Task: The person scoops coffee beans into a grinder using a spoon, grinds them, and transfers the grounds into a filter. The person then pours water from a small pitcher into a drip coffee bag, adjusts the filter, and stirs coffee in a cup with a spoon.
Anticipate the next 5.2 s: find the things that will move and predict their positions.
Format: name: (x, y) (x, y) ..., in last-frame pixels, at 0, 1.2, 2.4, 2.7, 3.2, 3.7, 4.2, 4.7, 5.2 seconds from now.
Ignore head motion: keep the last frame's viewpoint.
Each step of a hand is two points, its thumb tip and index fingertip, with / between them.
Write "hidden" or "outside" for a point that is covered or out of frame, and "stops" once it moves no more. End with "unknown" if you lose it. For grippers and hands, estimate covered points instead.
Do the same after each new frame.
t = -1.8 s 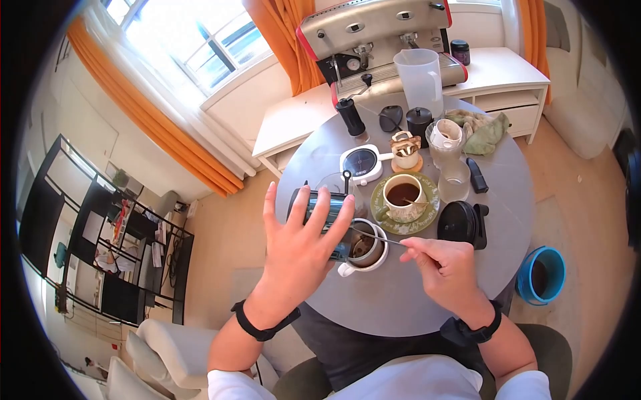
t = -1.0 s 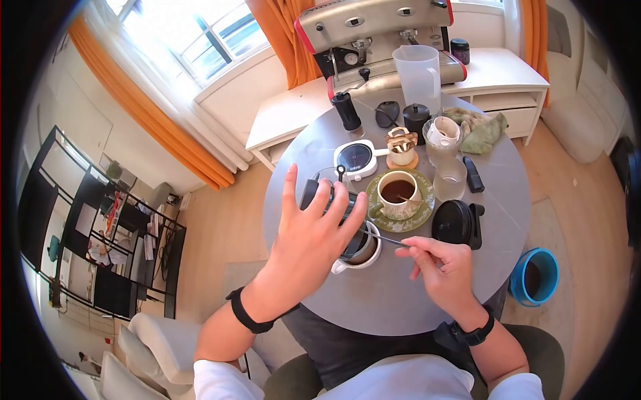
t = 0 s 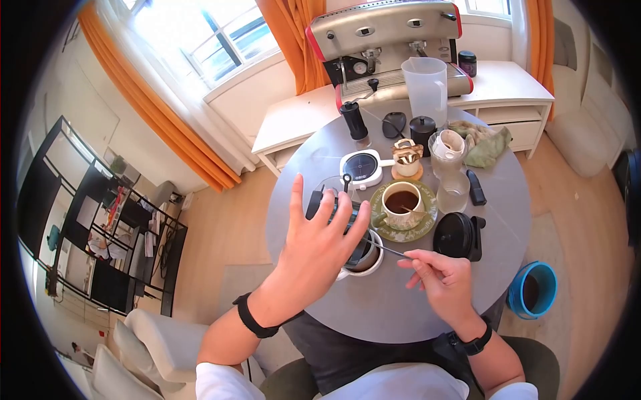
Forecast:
translucent dark teal grinder bowl: (337, 222) (335, 220) (317, 285) (317, 277) (324, 264) (332, 221) (338, 213) (309, 239) (284, 300)
long thin metal spoon: (392, 251) (388, 254) (420, 256) (404, 271) (390, 271) (386, 255) (396, 257) (378, 251) (386, 242)
left hand: (332, 250)/(365, 205) (332, 253)/(362, 202) (354, 304)/(269, 264) (344, 298)/(282, 257) (347, 285)/(293, 237) (335, 240)/(359, 213) (352, 243)/(378, 217) (328, 272)/(315, 212) (310, 326)/(259, 282)
right hand: (417, 263)/(407, 255) (415, 264)/(406, 257) (462, 270)/(453, 265) (444, 275)/(430, 272) (441, 291)/(414, 279) (408, 270)/(400, 261) (416, 269)/(407, 261) (413, 268)/(404, 258) (416, 247)/(409, 243)

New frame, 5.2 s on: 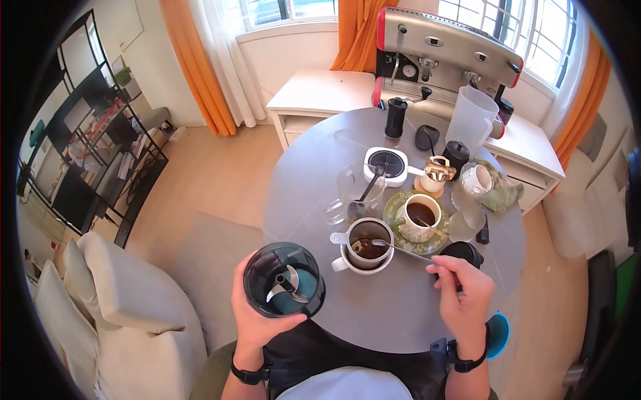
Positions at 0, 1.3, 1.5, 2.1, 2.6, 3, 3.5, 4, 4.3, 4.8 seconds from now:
translucent dark teal grinder bowl: (284, 282) (424, 310) (417, 312) (410, 313) (428, 314) (405, 324) (316, 151) (349, 148) stops
black grinder lid with crank: (461, 256) (481, 296) (443, 304) (432, 306) (449, 308) (449, 318) (311, 125) (345, 127) stops
long thin metal spoon: (405, 250) (382, 250) stops
left hand: (309, 318)/(259, 252) (421, 339)/(419, 278) (425, 340)/(425, 276) (423, 338)/(428, 273) (440, 337)/(437, 280) (434, 356)/(425, 268) (323, 146)/(305, 119) (354, 148)/(336, 124) (308, 156)/(306, 157) (350, 277)/(344, 269)
right hand: (444, 265)/(439, 259) (512, 276)/(518, 266) (464, 293)/(481, 283) (445, 301)/(460, 279) (470, 302)/(462, 299) (472, 372)/(509, 267) (490, 272)/(485, 270) (481, 276)/(477, 279) (479, 276)/(475, 281) (462, 289)/(464, 289)

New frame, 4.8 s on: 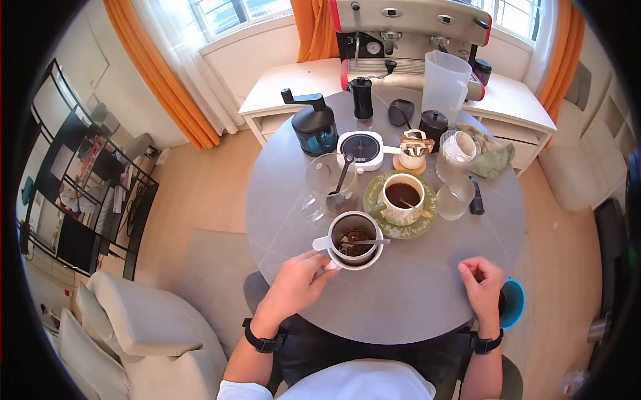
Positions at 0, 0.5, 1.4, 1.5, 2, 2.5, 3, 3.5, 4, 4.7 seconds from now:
long thin metal spoon: (370, 242) (370, 242) (382, 282) (377, 286) (385, 269) (400, 269) (403, 273) (399, 274) (396, 275) (412, 276)
cylindrical metal mesh filter: (354, 237) (354, 237) (381, 270) (379, 269) (383, 275) (384, 277) (387, 277) (387, 277) (387, 279) (384, 281)
white mug: (355, 251) (377, 272) (375, 263) stops
left hand: (335, 274)/(328, 267) (350, 292)/(344, 284) (354, 282)/(349, 293) (354, 281)/(348, 293) (359, 290)/(352, 299) (359, 291)/(352, 295) (364, 292)/(355, 298) (362, 294)/(354, 298) (361, 293)/(353, 300) (358, 296)/(351, 302)
right hand: (460, 268)/(462, 268) (409, 286)/(416, 257) (398, 285)/(404, 281) (396, 294)/(396, 287) (402, 292)/(398, 285) (413, 286)/(409, 276) (413, 284)/(417, 277) (406, 305)/(407, 297) (408, 293)/(411, 286) (413, 300)/(417, 296)

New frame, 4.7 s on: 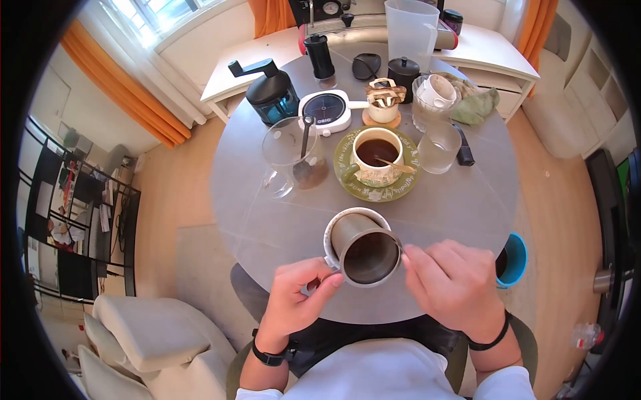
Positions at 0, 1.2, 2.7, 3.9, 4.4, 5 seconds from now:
long thin metal spoon: (399, 246) (364, 280) (404, 247) (369, 278) (405, 244) (391, 270)
right hand: (402, 276)/(407, 271) (386, 298)/(388, 298) (413, 271)/(417, 264) (392, 288)/(405, 290) (415, 262)/(421, 263) (405, 272)/(407, 266)

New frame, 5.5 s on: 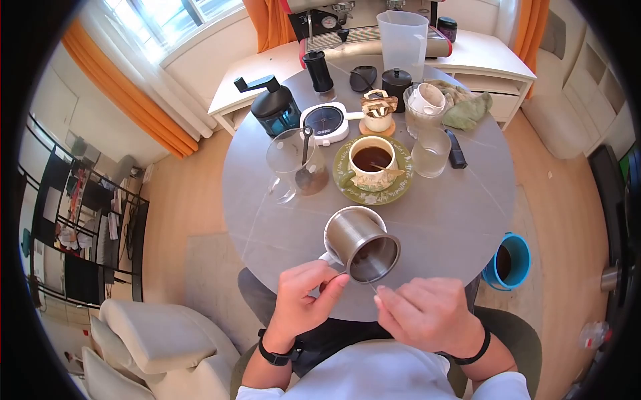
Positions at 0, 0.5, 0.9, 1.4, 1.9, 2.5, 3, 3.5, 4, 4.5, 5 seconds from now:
long thin metal spoon: (373, 285) (398, 253) (398, 251) (397, 248) (371, 280) (380, 235) (387, 262) (391, 241) (362, 245) (391, 243) (359, 275)
left hand: (347, 278)/(338, 285) (342, 273)/(336, 282) (342, 272)/(336, 281) (339, 269)/(335, 280) (334, 266)/(334, 277) stops
right hand: (392, 294)/(390, 290) (406, 273)/(414, 271) (405, 270)/(417, 279) (407, 267)/(413, 267) (385, 287)/(400, 295) (396, 258)/(407, 263) (392, 275)/(396, 274) (392, 264)/(400, 265) (387, 284)/(387, 281) (402, 256)/(403, 255) (371, 285)/(374, 287)

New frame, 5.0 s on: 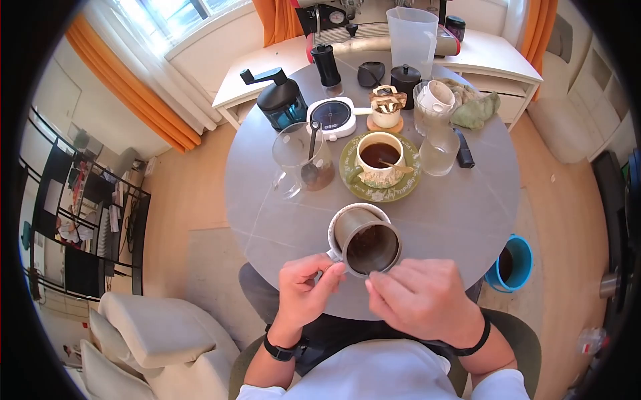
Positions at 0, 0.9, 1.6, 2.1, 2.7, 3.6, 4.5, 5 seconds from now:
long thin metal spoon: (367, 274) (379, 249) (370, 276) (375, 274) (385, 262) (401, 243) (391, 247) (373, 244)
right hand: (378, 284)/(382, 286) (401, 273)/(407, 275) (377, 294)/(387, 292) (381, 288)/(386, 284) (405, 267)/(418, 273) (409, 258)/(415, 260) (401, 265)/(410, 262) (393, 282)/(406, 287)

